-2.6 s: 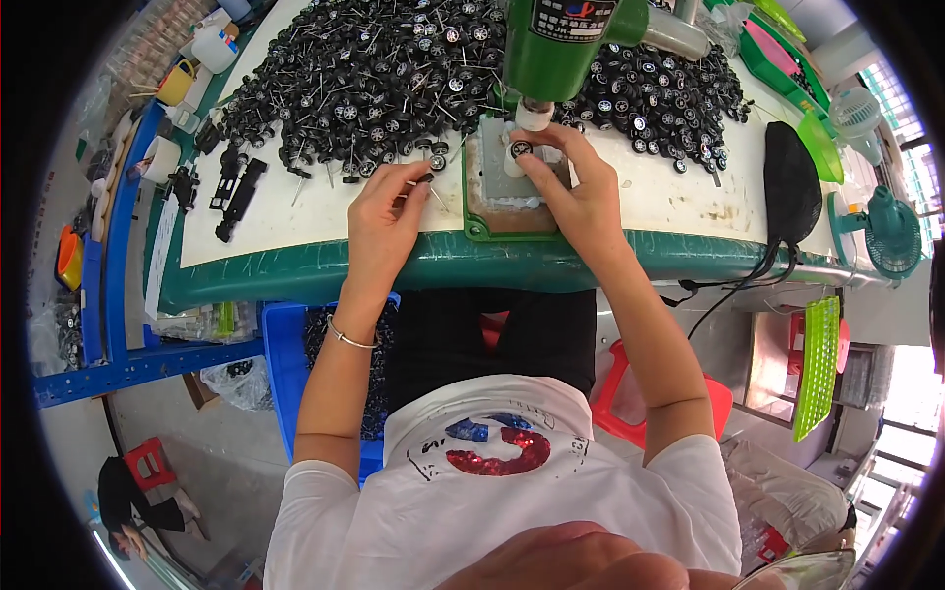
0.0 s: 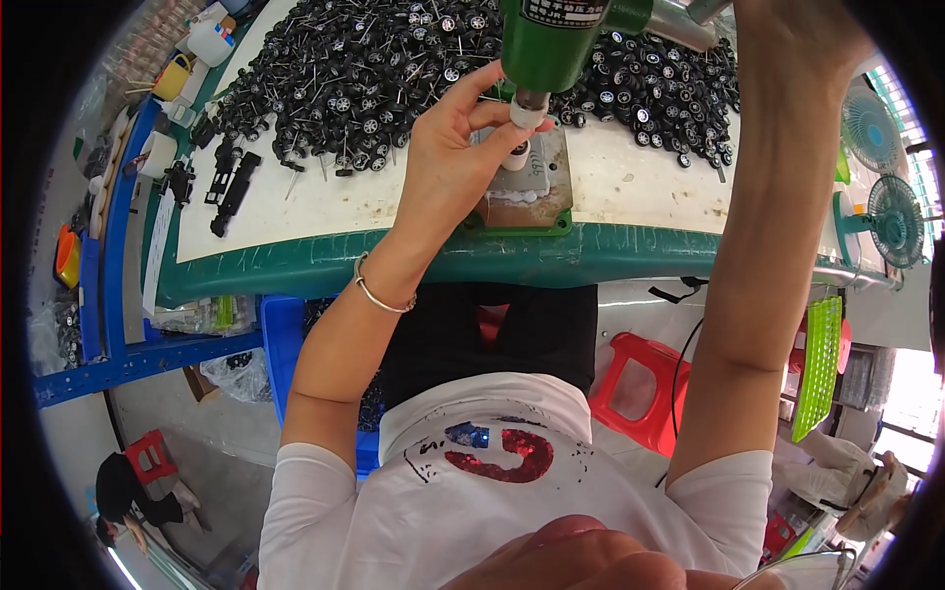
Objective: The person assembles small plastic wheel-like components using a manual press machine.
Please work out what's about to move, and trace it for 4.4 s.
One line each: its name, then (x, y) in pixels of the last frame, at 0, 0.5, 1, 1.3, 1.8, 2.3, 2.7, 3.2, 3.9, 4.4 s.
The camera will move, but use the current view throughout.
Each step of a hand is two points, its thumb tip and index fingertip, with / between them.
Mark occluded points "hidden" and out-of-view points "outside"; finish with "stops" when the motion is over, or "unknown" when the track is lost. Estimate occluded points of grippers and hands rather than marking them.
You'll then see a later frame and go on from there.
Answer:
metal press lever: hidden (769, 13) outside outside outside stops
black wheel with axle: hidden hidden (486, 107) (382, 137) (405, 150) (413, 171) (400, 165) (380, 156) (457, 127) (473, 120)
small black wheel: (518, 149) (518, 149) (493, 132) (382, 173) hidden hidden hidden hidden hidden hidden
black wheel with axle: hidden hidden hidden (437, 152) (436, 161) (442, 190) (445, 178) (433, 120) (523, 112) (532, 115)
small black wheel: hidden hidden hidden hidden hidden hidden (590, 130) (518, 142) (528, 141) (528, 141)
left hand: (530, 129)/(518, 68) (528, 133)/(516, 82) (479, 113)/(482, 108) (386, 149)/(394, 134) (430, 142)/(440, 152) (444, 177)/(423, 175) (451, 188)/(424, 195) (443, 138)/(447, 133) (519, 131)/(520, 122) (535, 124)/(535, 114)

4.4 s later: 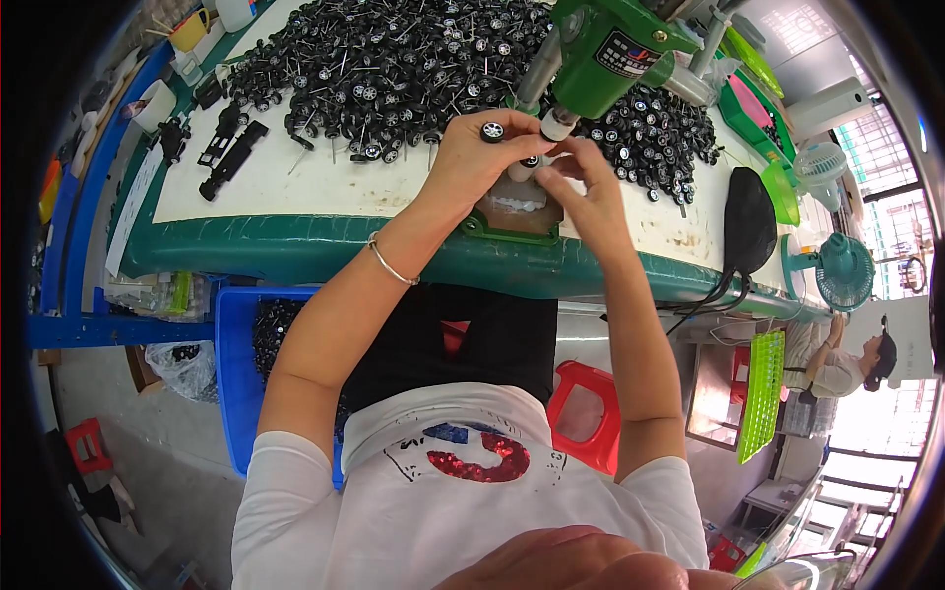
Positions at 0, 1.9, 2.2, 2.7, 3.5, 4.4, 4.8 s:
metal press lever: (710, 41) hidden (708, 47) (686, 62) (699, 61) stops
black wheel with axle: (492, 131) (488, 142) (408, 130) (400, 155) (408, 136) (403, 170) (402, 171)
black wheel with axle: (545, 136) (532, 124) hidden hidden (428, 126) (427, 155) (427, 156)
left hand: (545, 144)/(545, 136) (535, 150)/(542, 127) (448, 128)/(443, 125) (426, 151)/(414, 142) (448, 130)/(447, 135) (448, 161)/(446, 156) (448, 162)/(446, 157)

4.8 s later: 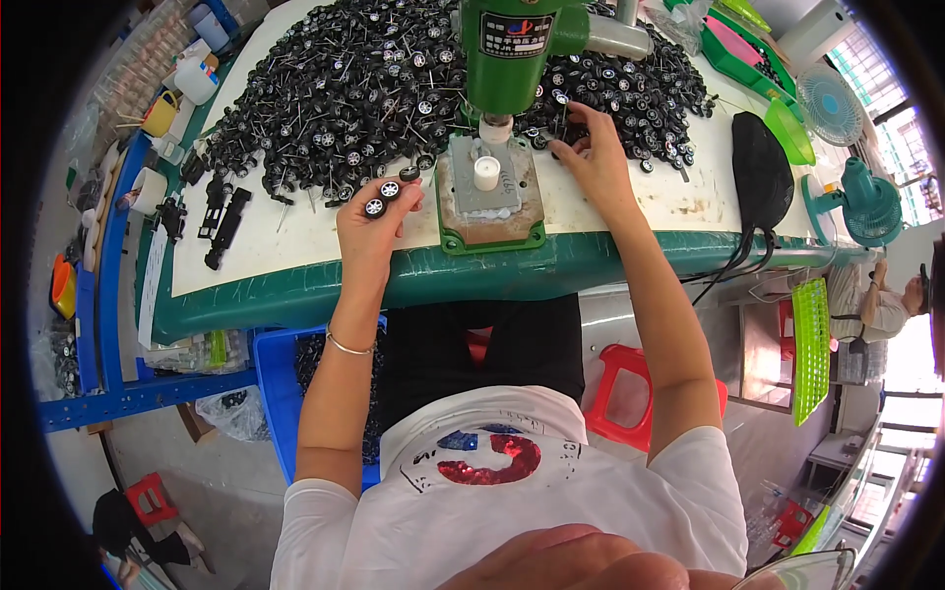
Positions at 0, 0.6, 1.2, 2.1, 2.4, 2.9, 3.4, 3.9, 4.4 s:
black wheel with axle: (374, 208) (378, 210) (382, 211) (383, 206) (332, 223) (341, 220) (367, 212) (347, 192) (414, 162)
black wheel with axle: (390, 189) (393, 194) (396, 194) (398, 188) (331, 208) (343, 204) (373, 198) (357, 177) (428, 148)
black wheel with axle: (409, 174) (411, 176) (414, 177) (400, 173) (326, 184) (346, 179) (400, 172) (378, 153) (453, 132)
black wheel with axle: hidden (567, 139) (571, 146) (534, 192) (381, 156) hidden hidden hidden hidden
small black wheel: hidden hidden hidden hidden hidden hidden (568, 161) (488, 163) (489, 162)
left hand: (415, 188)/(414, 183) (418, 192)/(417, 188) (420, 193)/(419, 187) (419, 189)/(418, 184) (359, 186)/(362, 182) (364, 186)/(369, 184) (403, 186)/(405, 182) (386, 166)/(391, 162) (461, 149)/(462, 142)
right hand: (558, 140)/(567, 121) (554, 146)/(560, 138) (563, 150)/(576, 139) (526, 200)/(525, 196) (359, 182)/(366, 157) (486, 219)/(469, 194) (561, 165)/(561, 155) (493, 175)/(488, 152) (485, 179)/(483, 150)

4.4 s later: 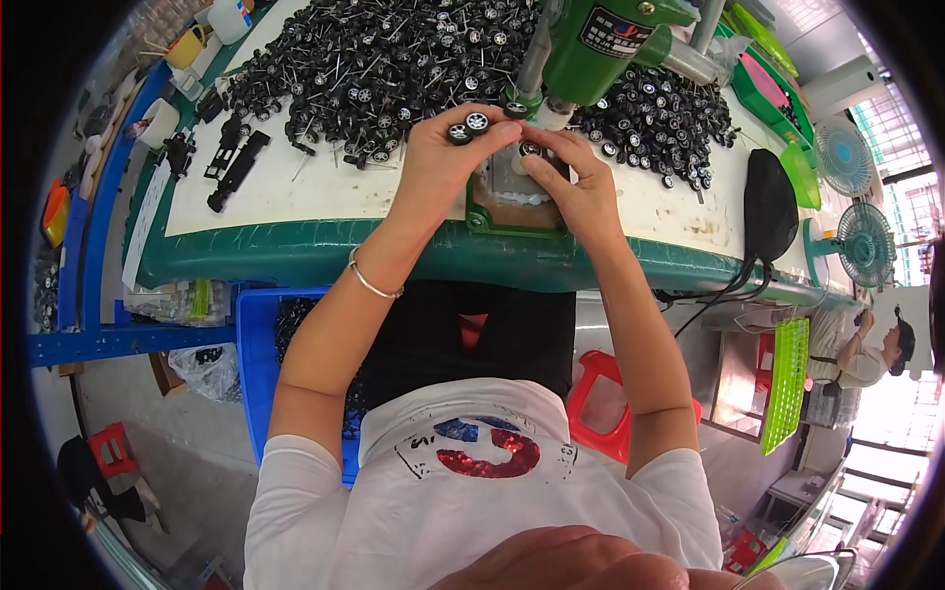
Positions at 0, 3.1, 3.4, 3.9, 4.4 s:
black wheel with axle: (459, 133) (396, 134) (433, 141) (398, 148) (411, 150)
black wheel with axle: (477, 122) (404, 124) (437, 133) (412, 131) (420, 132)
black wheel with axle: (515, 111) (419, 121) hidden hidden hidden
black wheel with axle: hidden (461, 137) (454, 133) (444, 128) (450, 134)
small black wheel: hidden hidden hidden (576, 132) (528, 149)
left hand: (511, 130)/(510, 123) (445, 129)/(442, 123) (453, 144)/(442, 129) (438, 136)/(441, 137) (460, 147)/(463, 134)
right hand: (524, 165)/(525, 136) outside (608, 115)/(604, 107) (577, 142)/(577, 127) (534, 163)/(527, 140)

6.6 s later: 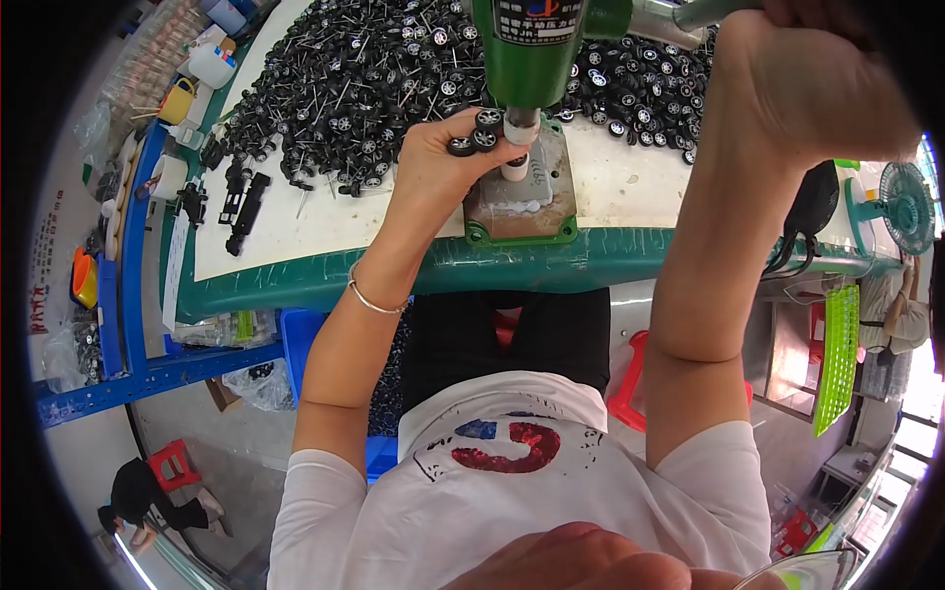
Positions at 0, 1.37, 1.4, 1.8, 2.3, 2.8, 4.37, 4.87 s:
black wheel with axle: (461, 145) (346, 336) (343, 337) hidden hidden hidden hidden hidden
black wheel with axle: (484, 139) (355, 329) (351, 333) hidden hidden hidden hidden hidden
black wheel with axle: hidden hidden hidden hidden (449, 152) (441, 115) hidden hidden
small black wheel: hidden hidden hidden hidden (615, 129) (568, 138) (516, 157) (516, 157)
left hand: (521, 149)/(514, 132) (365, 340)/(365, 328) (359, 341)/(358, 329) (379, 359)/(385, 329) (452, 154)/(453, 146) (450, 141)/(447, 139) (530, 135)/(533, 123) (528, 143)/(529, 129)

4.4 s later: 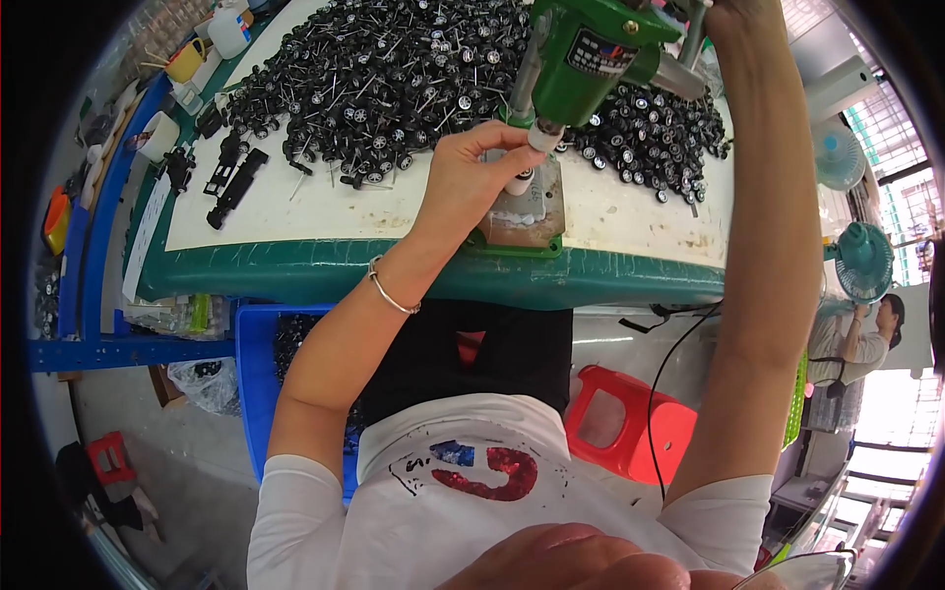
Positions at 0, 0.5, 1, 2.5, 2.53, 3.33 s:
metal press lever: (694, 32) (703, 46) (716, 65) (701, 39) (700, 39) (681, 38)
black wheel with axle: hidden hidden hidden (439, 140) (431, 148) (438, 167)
left hand: (539, 156)/(542, 146) (536, 163)/(538, 150) (533, 163)/(534, 151) (456, 150)/(448, 141) (450, 155)/(442, 146) (448, 165)/(445, 158)

